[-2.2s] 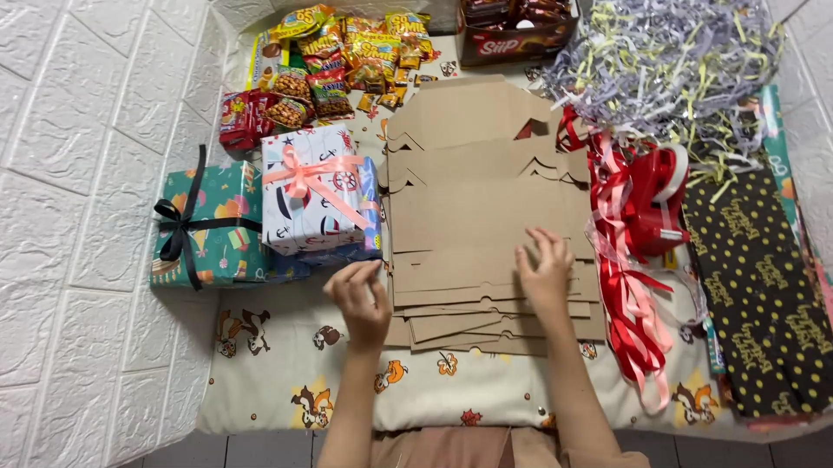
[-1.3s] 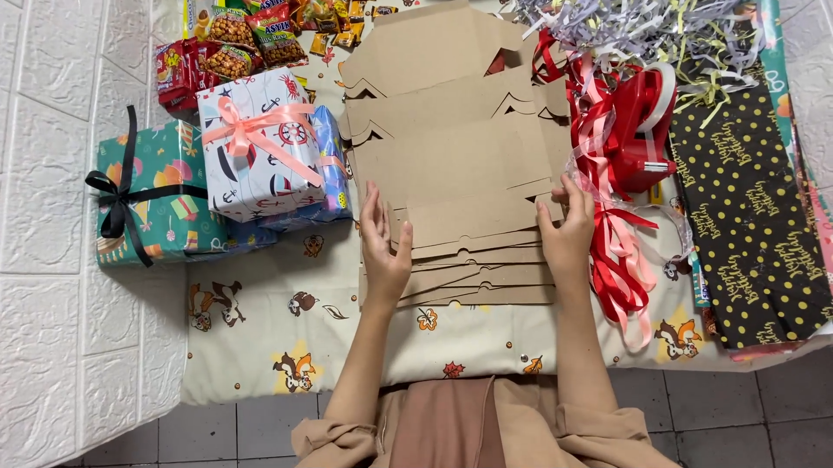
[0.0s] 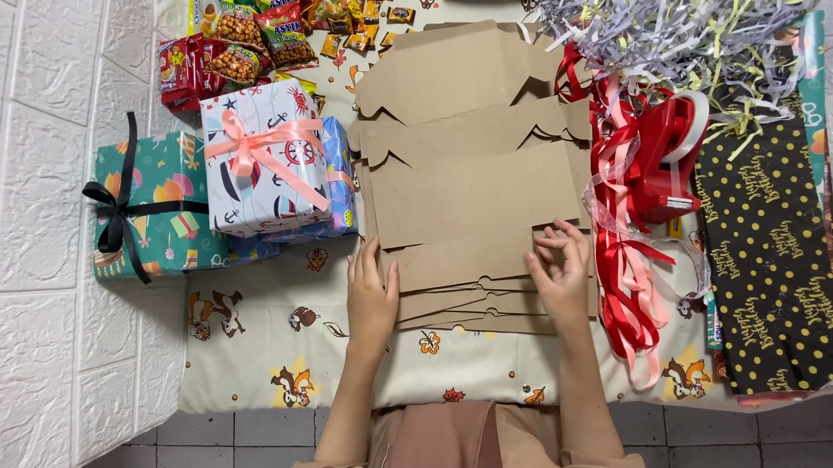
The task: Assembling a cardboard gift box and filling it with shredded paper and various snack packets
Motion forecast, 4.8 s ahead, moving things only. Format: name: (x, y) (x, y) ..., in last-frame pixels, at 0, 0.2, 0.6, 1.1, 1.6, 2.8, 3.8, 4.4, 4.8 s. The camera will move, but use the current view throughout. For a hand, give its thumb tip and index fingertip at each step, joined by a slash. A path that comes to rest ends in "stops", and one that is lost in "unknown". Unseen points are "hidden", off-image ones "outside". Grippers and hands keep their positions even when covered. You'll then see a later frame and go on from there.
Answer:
left hand: (395, 265)/(377, 239) (397, 263)/(383, 234) (458, 259)/(434, 215) (461, 260)/(438, 217) (387, 266)/(373, 246) (454, 279)/(438, 236) (484, 232)/(480, 194) (485, 233)/(480, 195) (443, 181)/(431, 163)
right hand: (527, 252)/(540, 244) (535, 248)/(551, 241) (531, 251)/(550, 220) (484, 229)/(485, 196) (459, 231)/(466, 198) (462, 236)/(470, 204) (504, 205)/(501, 174) (509, 173)/(540, 148) (476, 172)/(487, 143)

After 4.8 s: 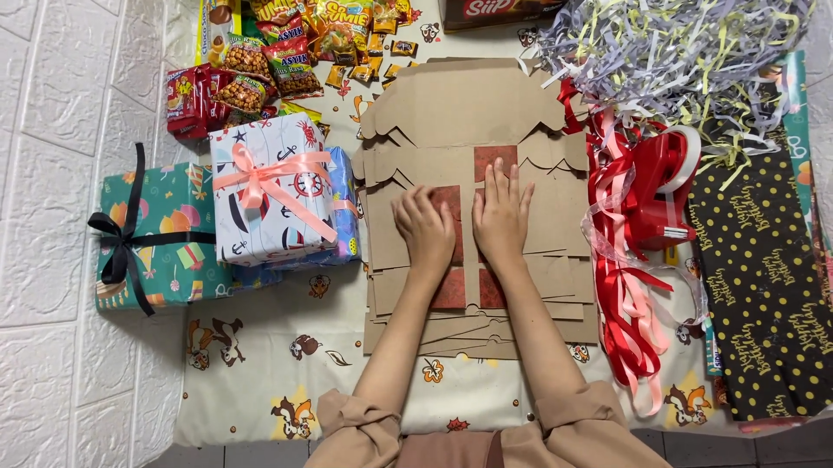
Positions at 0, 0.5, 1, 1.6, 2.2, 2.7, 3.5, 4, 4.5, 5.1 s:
left hand: (446, 205)/(434, 188) (444, 205)/(418, 175) (459, 191)/(449, 157) (478, 190)/(477, 159) (474, 194)/(473, 164) (478, 192)/(471, 164) (445, 146)/(425, 137) (455, 146)/(439, 117) (425, 145)/(419, 116) (435, 155)/(404, 119)
right hand: (477, 197)/(488, 168) (476, 197)/(487, 168) (473, 198)/(483, 167) (491, 177)/(497, 152) (471, 146)/(489, 125) (471, 112)/(486, 90) (477, 160)/(488, 131) (475, 159)/(485, 132) (476, 159)/(488, 132) (491, 151)/(509, 118)

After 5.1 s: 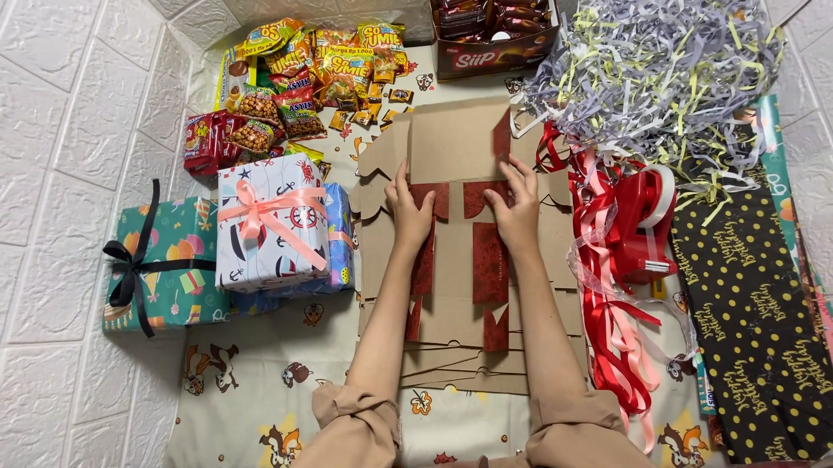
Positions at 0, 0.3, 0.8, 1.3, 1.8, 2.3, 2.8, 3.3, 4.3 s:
brown cardboard gift box with red outside: (459, 234) (473, 228) (476, 221) (479, 244) (462, 220) (462, 219) (462, 217) (460, 213) (479, 210)
left hand: (434, 193)/(405, 159) (432, 191)/(408, 155) (436, 188)/(433, 185) (427, 161)/(422, 152) (444, 196)/(430, 174) (456, 210)/(439, 181) (453, 206)/(438, 178) (412, 193)/(407, 182) (420, 203)/(408, 172)
right hand: (485, 190)/(501, 160) (504, 180)/(559, 128) (517, 176)/(538, 170) (525, 155)/(548, 123) (493, 168)/(493, 160) (466, 208)/(481, 180) (462, 241)/(472, 213) (486, 228)/(508, 206) (529, 172)/(542, 140)

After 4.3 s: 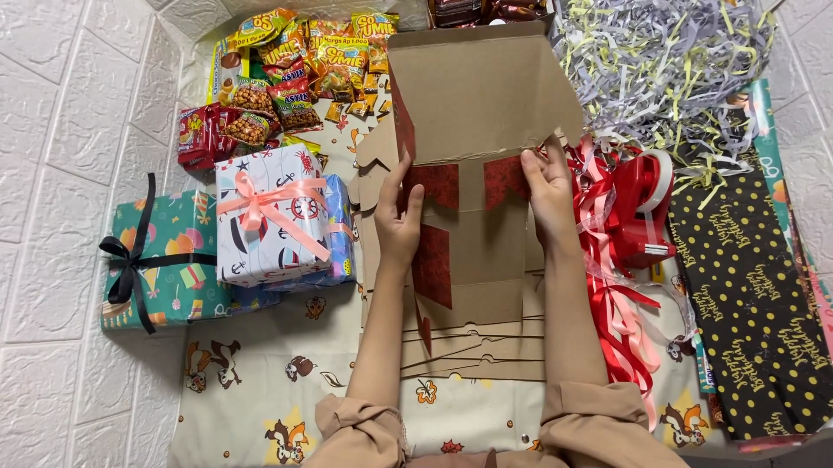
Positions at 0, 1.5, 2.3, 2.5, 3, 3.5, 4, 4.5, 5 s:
brown cardboard gift box with red outside: (479, 195) (467, 221) (473, 214) (474, 208) (474, 208) (483, 208) (483, 204) (477, 202) (465, 206)
left hand: (421, 187)/(409, 156) (399, 268)/(397, 256) (430, 270)/(430, 261) (434, 269)/(415, 247) (503, 253)/(525, 225) (547, 221)/(540, 214) (540, 232)/(535, 230) (533, 232)/(533, 231) (406, 193)/(414, 189)
right hand: (528, 155)/(540, 123) (431, 320)/(431, 298) (435, 270)/(435, 262) (452, 267)/(447, 250) (545, 270)/(553, 250) (578, 287)/(585, 287) (556, 261)/(559, 268) (531, 245)/(551, 230) (516, 232)/(535, 190)

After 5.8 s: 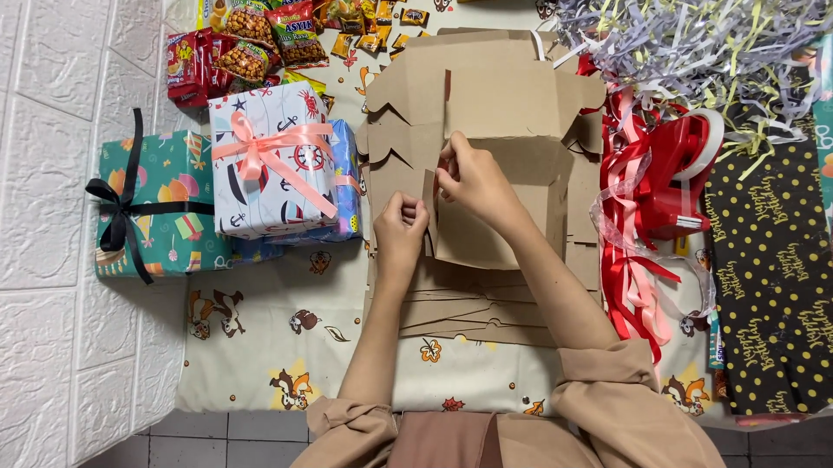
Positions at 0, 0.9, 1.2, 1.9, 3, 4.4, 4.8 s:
left hand: (418, 204)/(418, 211) (430, 199)/(430, 204) (442, 194)/(431, 186) (448, 225)/(423, 205) (433, 221)/(431, 226) stops
right hand: (444, 175)/(446, 161) (455, 219)/(453, 220) (536, 201)/(535, 172) (472, 181)/(457, 155) (446, 209)/(445, 211) (700, 196)/(699, 207) (678, 241)/(685, 245)

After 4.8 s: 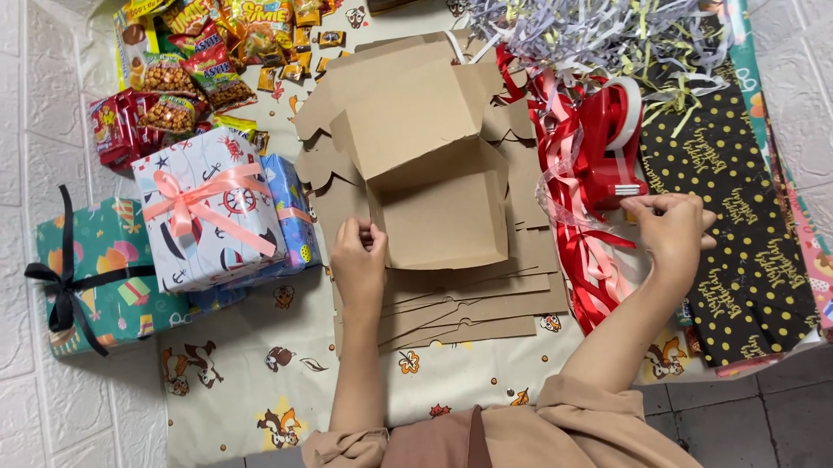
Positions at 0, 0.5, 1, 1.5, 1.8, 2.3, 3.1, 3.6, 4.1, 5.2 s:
brown cardboard gift box with red outside: (427, 175) (425, 172) (426, 171) (427, 170) (428, 170) (426, 169) (443, 169) (435, 199) (430, 201) (433, 178)
left hand: (375, 233)/(371, 234) (370, 231)/(367, 229) (368, 225)/(367, 230) (368, 225)/(368, 228) (366, 225)/(369, 229) (370, 226)/(369, 229) (472, 166)/(498, 145) (476, 174)/(467, 174) (478, 173)/(474, 171) (357, 219)/(344, 195)
right hand: (622, 202)/(630, 205) (634, 194)/(637, 183) (372, 210)/(373, 211) (371, 209)/(370, 208) (375, 208)/(345, 190) (378, 206)/(373, 208) (508, 225)/(520, 202) (527, 217)/(521, 206) (512, 220)/(504, 208) (511, 199)/(506, 167)

